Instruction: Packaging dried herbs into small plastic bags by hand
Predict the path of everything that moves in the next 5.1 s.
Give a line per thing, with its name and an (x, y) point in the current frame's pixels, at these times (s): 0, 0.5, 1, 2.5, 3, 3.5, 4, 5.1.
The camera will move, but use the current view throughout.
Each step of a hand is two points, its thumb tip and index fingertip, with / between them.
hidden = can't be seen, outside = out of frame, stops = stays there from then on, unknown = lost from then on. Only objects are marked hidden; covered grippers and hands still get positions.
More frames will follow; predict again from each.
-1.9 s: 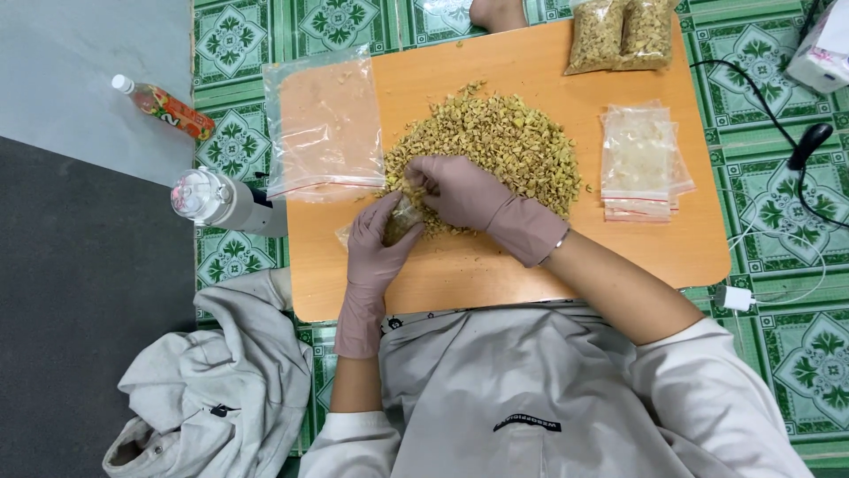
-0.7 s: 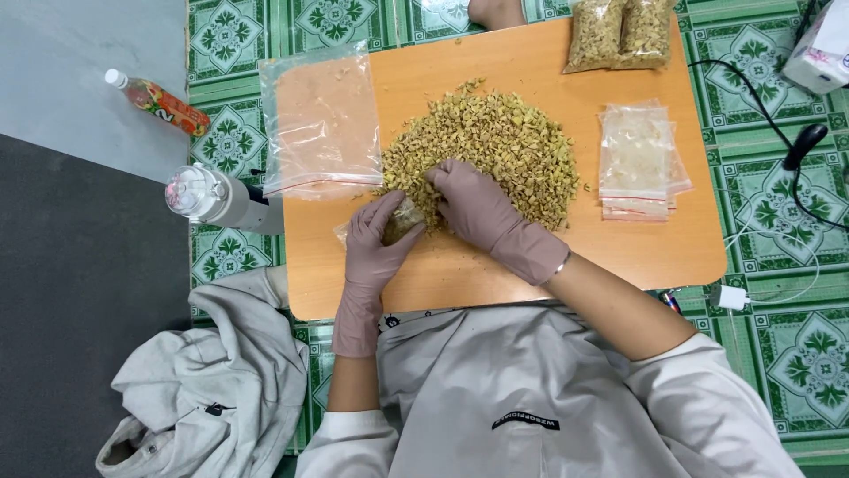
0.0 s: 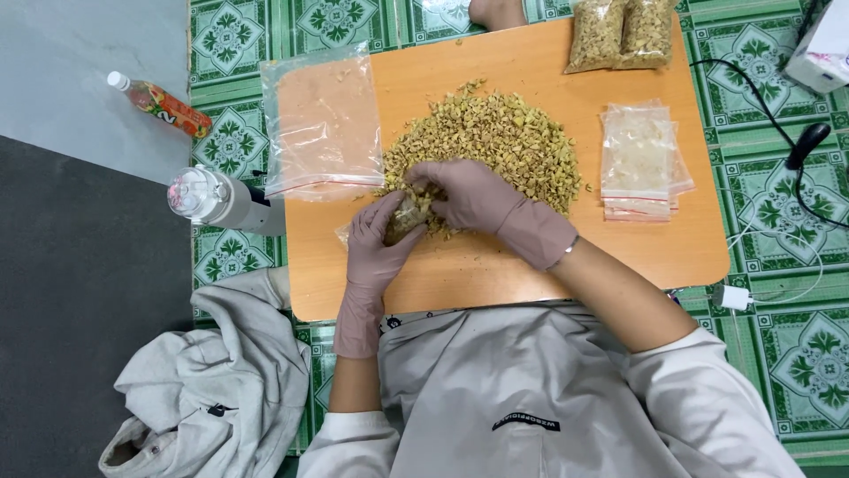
small clear zip bag of dried herbs: (397, 220) (398, 220) (398, 221) (403, 230) (415, 226) stops
left hand: (428, 228)/(402, 190) (428, 227)/(403, 189) (427, 229)/(403, 191) (428, 235)/(412, 200) (448, 228)/(417, 188) (443, 225)/(416, 190) (441, 221)/(412, 187) (447, 226)/(418, 189)
right hand: (427, 203)/(412, 178) (449, 181)/(440, 183) (449, 222)/(418, 194) (451, 182)/(456, 99) (497, 169)/(484, 124) (477, 180)/(458, 160) (454, 204)/(435, 186) (475, 108)/(497, 164)

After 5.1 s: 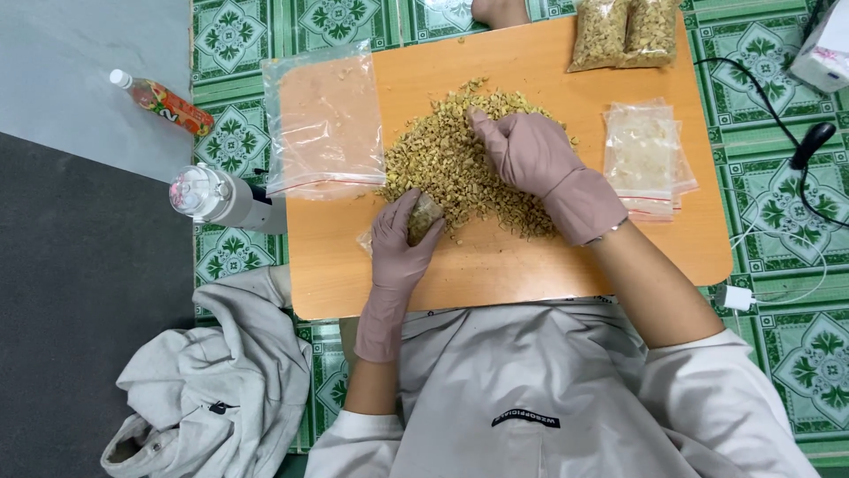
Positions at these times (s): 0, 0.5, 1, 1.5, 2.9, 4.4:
right hand: (473, 108)/(495, 163) (514, 116)/(482, 144) (505, 154)/(488, 156) (512, 144)/(487, 144) (568, 182)/(557, 173) (508, 188)/(497, 157)

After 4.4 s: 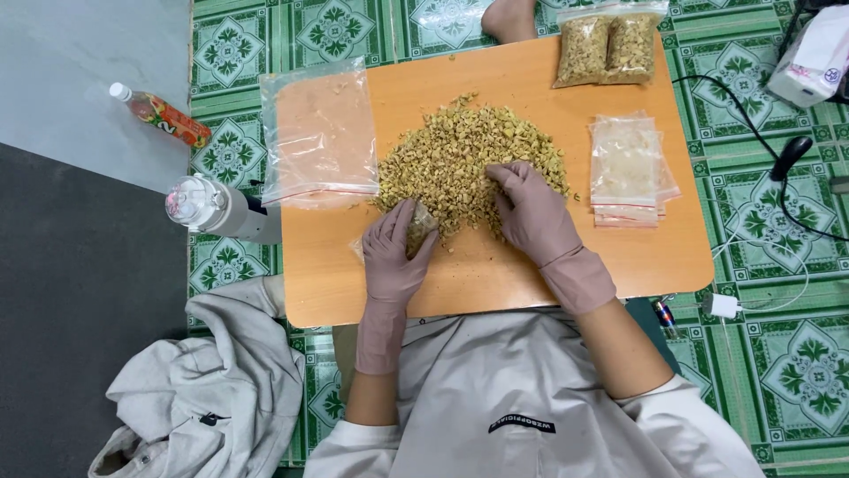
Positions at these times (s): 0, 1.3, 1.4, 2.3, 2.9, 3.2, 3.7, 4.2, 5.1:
right hand: (496, 199)/(485, 169) (454, 214)/(438, 188) (454, 215)/(438, 188) (461, 200)/(443, 195) (453, 213)/(429, 209) (468, 224)/(452, 210) (462, 290)/(438, 261) (464, 225)/(448, 209) (457, 212)/(440, 192)

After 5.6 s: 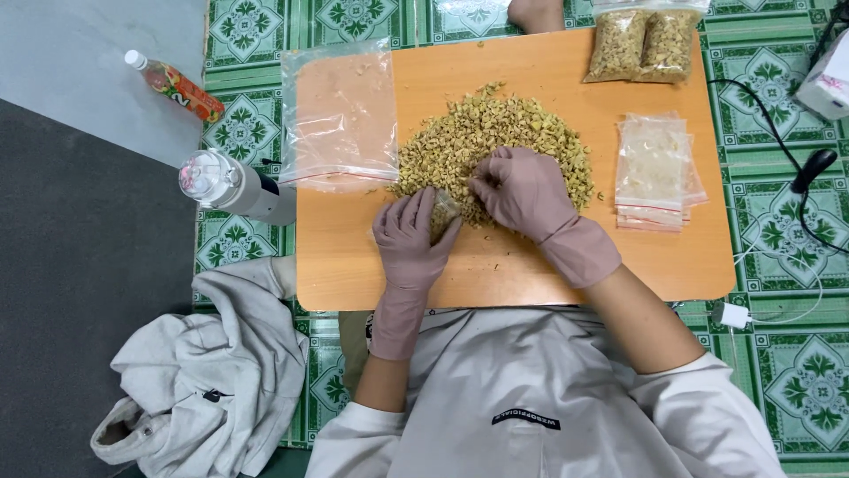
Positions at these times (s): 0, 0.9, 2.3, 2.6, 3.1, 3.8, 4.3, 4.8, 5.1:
small clear zip bag of dried herbs: (434, 215) (430, 217) (410, 203) (407, 208) (415, 202) (409, 185) (389, 187) (390, 204) (383, 210)
left hand: (462, 218)/(433, 184) (453, 217)/(429, 183) (421, 200)/(392, 173) (429, 201)/(383, 172) (453, 201)/(389, 150) (450, 183)/(414, 157) (411, 178)/(386, 142) (417, 201)/(389, 169) (418, 205)/(378, 168)
right hand: (474, 189)/(480, 176) (466, 208)/(442, 212) (578, 208)/(552, 203) stops

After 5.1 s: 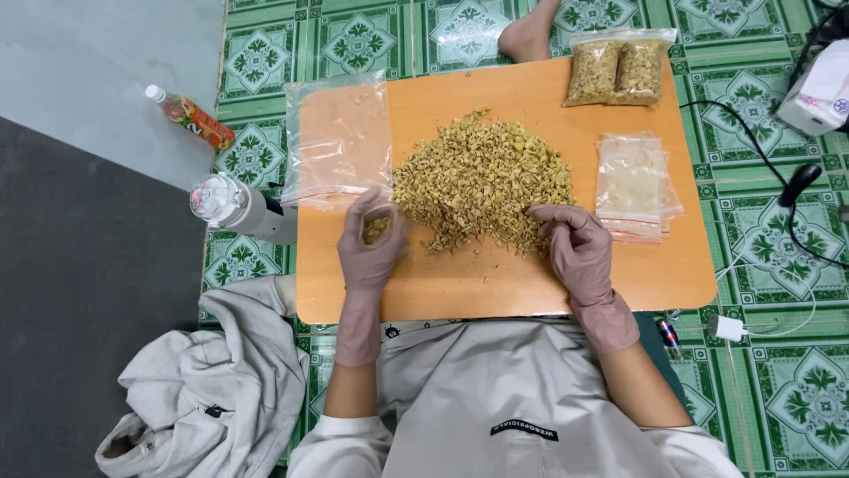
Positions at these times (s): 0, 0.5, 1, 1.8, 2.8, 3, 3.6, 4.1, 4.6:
small clear zip bag of dried herbs: (377, 227) (377, 235) (381, 233) (393, 235) (393, 235) (393, 235) (393, 235) (393, 235) (382, 234)
left hand: (412, 223)/(374, 189) (404, 227)/(389, 188) (406, 221)/(376, 195) (410, 224)/(377, 185) (374, 218)/(380, 200) (379, 213)/(382, 200) (392, 194)/(384, 204) (430, 245)/(375, 175) (404, 228)/(374, 202)

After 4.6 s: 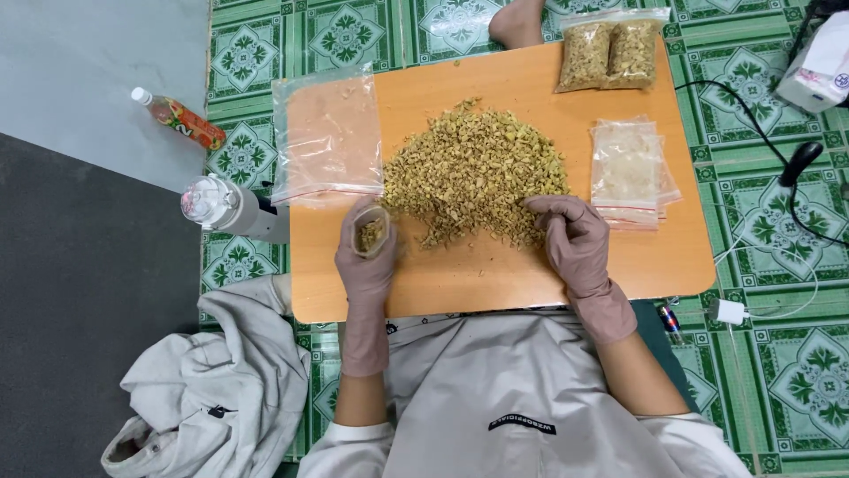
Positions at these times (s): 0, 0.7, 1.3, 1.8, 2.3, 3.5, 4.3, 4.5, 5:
small clear zip bag of dried herbs: (371, 232) (374, 247) (444, 248) (499, 218) (484, 199) (489, 205) (521, 219) (514, 231) (511, 225)
left hand: (397, 225)/(365, 199) (400, 239)/(378, 225) (464, 245)/(444, 218) (522, 227)/(500, 188) (485, 229)/(479, 187) (499, 237)/(509, 197) (501, 261)/(511, 236) (504, 271)/(511, 244) (496, 262)/(502, 241)
right hand: (556, 211)/(533, 211) (554, 211)/(529, 208) (442, 287)/(437, 239) (479, 281)/(520, 185) (479, 287)/(485, 219) (522, 237)/(520, 231) (527, 258)/(519, 199) (525, 256)/(528, 178) (514, 247)/(515, 237)

